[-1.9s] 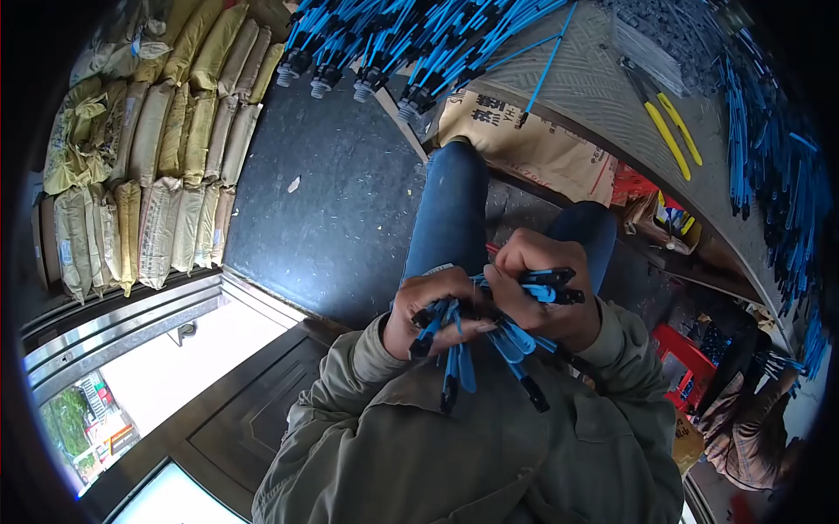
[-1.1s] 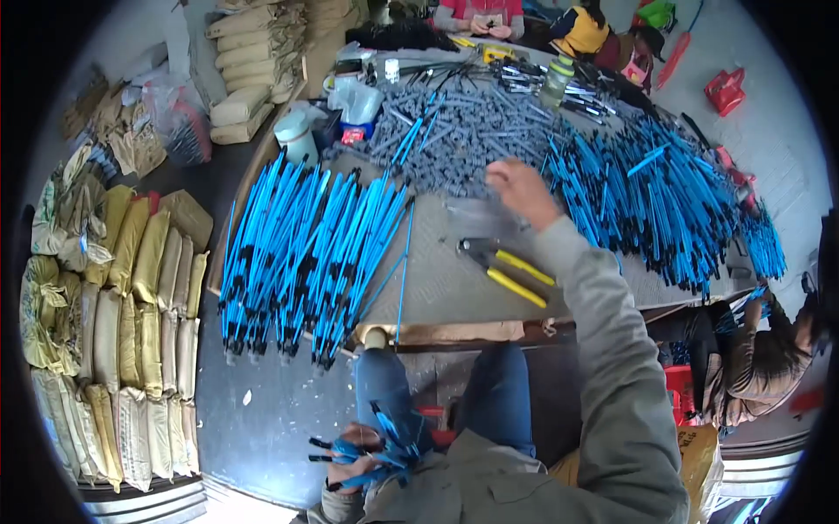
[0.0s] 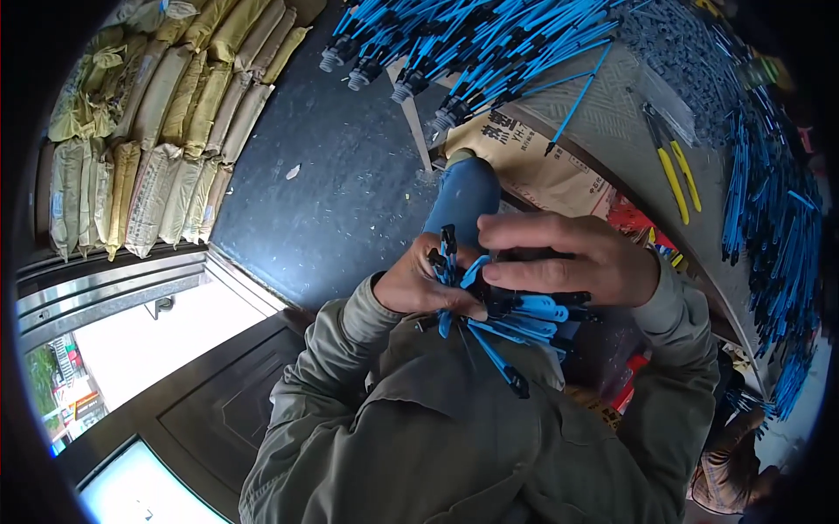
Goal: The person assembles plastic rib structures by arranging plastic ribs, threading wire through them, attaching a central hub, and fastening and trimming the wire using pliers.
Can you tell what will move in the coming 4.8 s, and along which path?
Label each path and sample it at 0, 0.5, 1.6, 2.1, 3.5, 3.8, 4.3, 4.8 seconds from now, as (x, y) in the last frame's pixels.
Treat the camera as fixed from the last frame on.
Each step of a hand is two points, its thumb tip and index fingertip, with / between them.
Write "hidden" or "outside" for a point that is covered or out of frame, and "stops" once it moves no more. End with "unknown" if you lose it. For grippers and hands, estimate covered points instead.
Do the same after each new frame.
blue rib bundle threaded with wire: (492, 308) (501, 306) (506, 306) (500, 309) (495, 333) (490, 333) (487, 346) (495, 329)
grey plastic hub: (593, 175) (513, 298) (512, 292) (507, 295) (504, 331) (500, 333) (487, 345) (499, 330)
left hand: (477, 317)/(482, 291) (494, 315)/(504, 281) (500, 316)/(488, 286) (490, 309)/(490, 274) (473, 299)/(482, 302) (463, 333)/(475, 323) (467, 331)/(471, 318) (479, 313)/(482, 300)
right hand: (532, 291)/(500, 276) (553, 307)/(535, 228) (525, 289)/(529, 284) (511, 322)/(524, 284) (502, 353)/(519, 316) (503, 350)/(518, 318) (497, 357)/(507, 325) (515, 346)/(511, 296)

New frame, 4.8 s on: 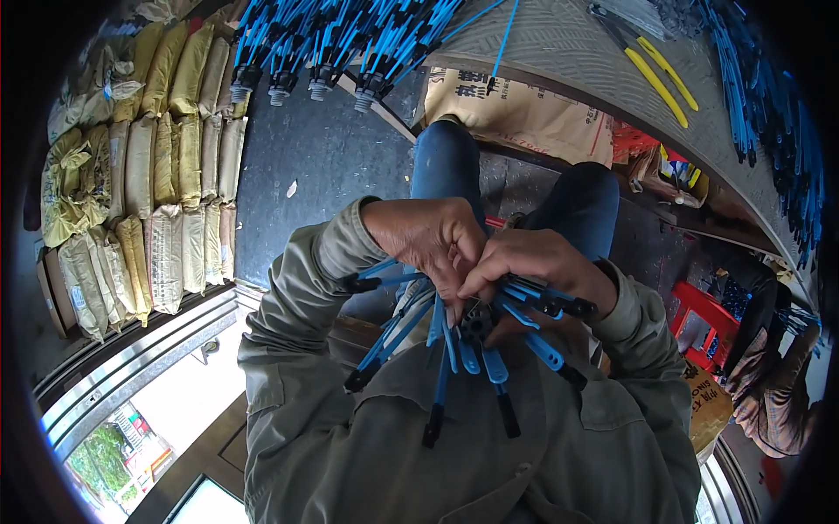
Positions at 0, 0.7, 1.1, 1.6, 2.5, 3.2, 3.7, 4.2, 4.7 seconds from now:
blue rib bundle threaded with wire: (472, 322) (442, 211) (480, 221) (493, 251) (473, 283) (448, 310) (459, 293) (434, 238) (465, 273)
grey plastic hub: (476, 322) (452, 198) (476, 229) (486, 268) hidden (450, 308) (455, 290) (435, 259) (461, 279)
yellow-handled pliers: (649, 65) (649, 65) (649, 65) (649, 65) (649, 65) (649, 65) (649, 65) (619, 48) (641, 204)
left hand: (457, 306)/(458, 292) (412, 282)/(384, 238) (460, 253)/(460, 213) (466, 270)/(468, 234) (469, 312)/(465, 265) (469, 343)/(463, 286) (480, 307)/(466, 270) (468, 264)/(457, 246) (493, 301)/(492, 265)
right hand: (494, 338)/(471, 288) (450, 231)/(465, 192) (473, 258)/(499, 222) (495, 282)/(503, 241) (479, 327)/(490, 261) (467, 322)/(462, 306) (471, 290)/(477, 281) (607, 87)/(621, 87) (617, 211)/(616, 190)

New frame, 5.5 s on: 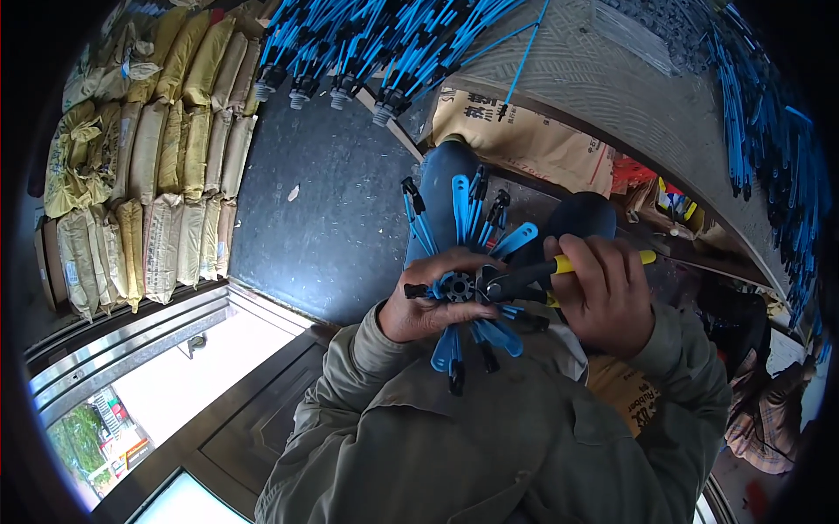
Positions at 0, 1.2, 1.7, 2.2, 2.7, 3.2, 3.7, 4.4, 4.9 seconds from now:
blue rib bundle threaded with wire: (465, 282) (467, 303) (464, 309) (460, 309) (466, 290) (478, 294) (482, 301) (242, 48) outside
grey plastic hub: (458, 287) (452, 316) (450, 315) (452, 315) (454, 301) (460, 311) (458, 316) hidden hidden
yellow-handled pliers: (551, 276) (535, 303) (532, 324) (527, 319) (530, 297) (546, 307) (550, 307) (687, 121) (676, 91)
left hand: (490, 325)/(495, 268) (482, 346)/(490, 286) (477, 355)/(495, 300) (478, 354)/(489, 294) (487, 338)/(480, 279) (488, 345)/(488, 291) (481, 358)/(487, 304) unknown
right hand: (566, 270)/(565, 258) (553, 296)/(558, 277) (554, 344)/(545, 301) (553, 348)/(532, 307) (545, 310)/(543, 286) (565, 318)/(576, 301) (577, 334)/(581, 303) (685, 154)/(708, 141) (687, 109)/(707, 100)

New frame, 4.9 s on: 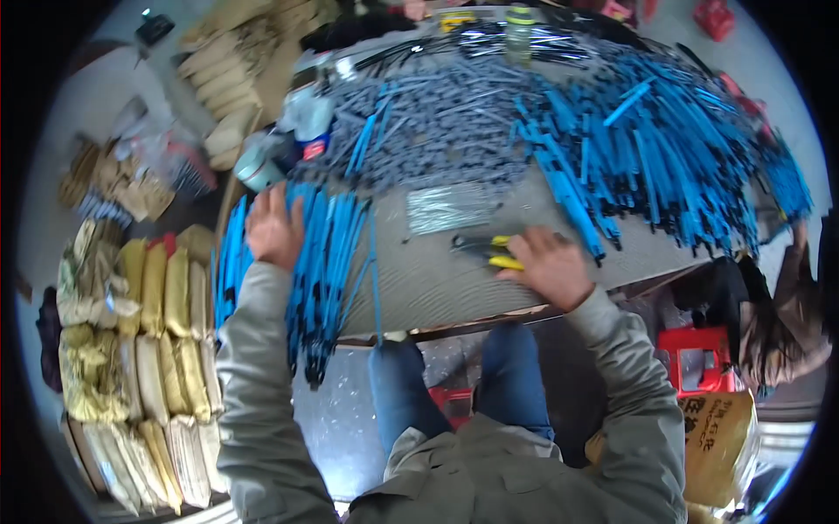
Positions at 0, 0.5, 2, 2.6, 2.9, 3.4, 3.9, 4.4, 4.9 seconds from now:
blue rib bundle threaded with wire: (312, 269) (297, 284) stops
bunch of loose blue ribs: hidden hidden (395, 386) (422, 406) (361, 382) (379, 347) (370, 413) (435, 420) (352, 390)
left hand: (298, 195)/(279, 179) (291, 243)/(273, 214) (364, 346)/(372, 329) (404, 378)/(427, 372) (354, 371)/(357, 342) (379, 347)/(369, 332) (352, 413)/(367, 403) (426, 398)/(457, 404) (366, 382)/(362, 351)
right hand: (508, 270)/(522, 245) (556, 185)/(560, 186) (518, 168)/(521, 168) (501, 158)/(520, 148) (432, 331)/(438, 313) (432, 361)/(427, 358) (545, 210)/(558, 213) (535, 210)/(536, 215) (462, 399)/(453, 389)

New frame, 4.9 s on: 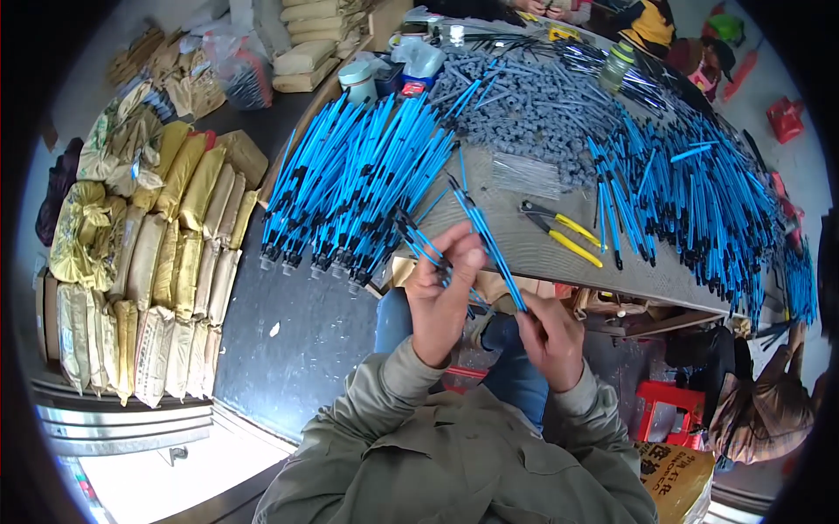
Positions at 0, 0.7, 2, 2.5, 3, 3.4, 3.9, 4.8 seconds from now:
bunch of loose blue ribs: (439, 262) (470, 326) (489, 307) (484, 286) (496, 263) (480, 277) (486, 259) (478, 211)
left hand: (464, 254)/(463, 229) (473, 340)/(484, 319) (503, 327)/(515, 321) (500, 270)/(510, 266) (504, 243)/(510, 241) (482, 239)/(485, 239) (485, 230)/(501, 229) (480, 194)/(482, 189)
right hand: (526, 314)/(527, 297) (503, 374)/(507, 364) (620, 186)/(619, 184) (675, 242)/(682, 236) (560, 269)/(563, 253) (610, 207)/(624, 212) (652, 280)/(654, 270) (616, 125)/(621, 121)

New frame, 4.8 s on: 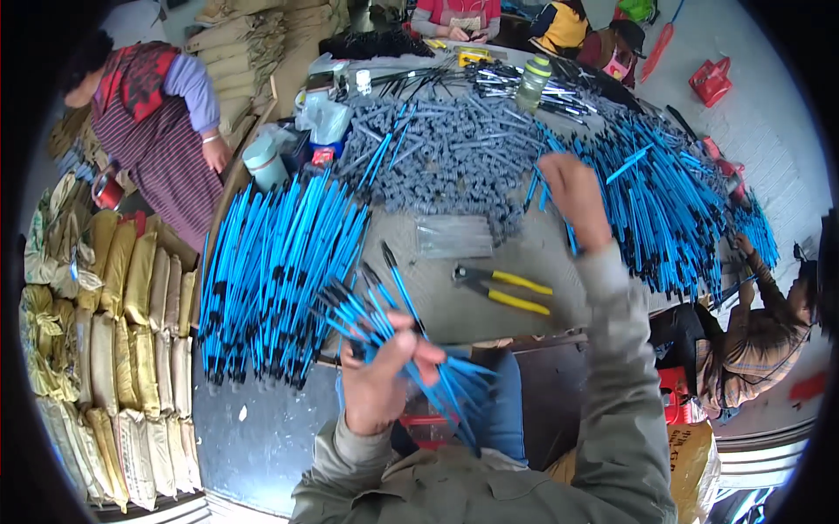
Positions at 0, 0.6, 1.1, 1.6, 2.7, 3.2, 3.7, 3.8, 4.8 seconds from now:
bunch of loose blue ribs: (406, 356) (406, 385) (436, 429) (444, 448) (420, 417) (411, 411) (466, 434) (472, 435) (440, 448)
left hand: (404, 339)/(405, 325) (408, 384)/(421, 373) (443, 420)/(457, 408) (444, 430)/(458, 419) (416, 392)/(430, 380) (418, 400)/(417, 384) (491, 450)/(497, 434) (493, 446)/(500, 432) (460, 463)/(474, 450)
right hand: (546, 175)/(550, 168) (568, 171)/(575, 163) (530, 221)/(535, 215) (537, 201)/(539, 193) (479, 457)/(467, 431) (477, 448)/(465, 432) (502, 446)/(513, 422) (487, 448)/(492, 430) (576, 248)/(580, 250)

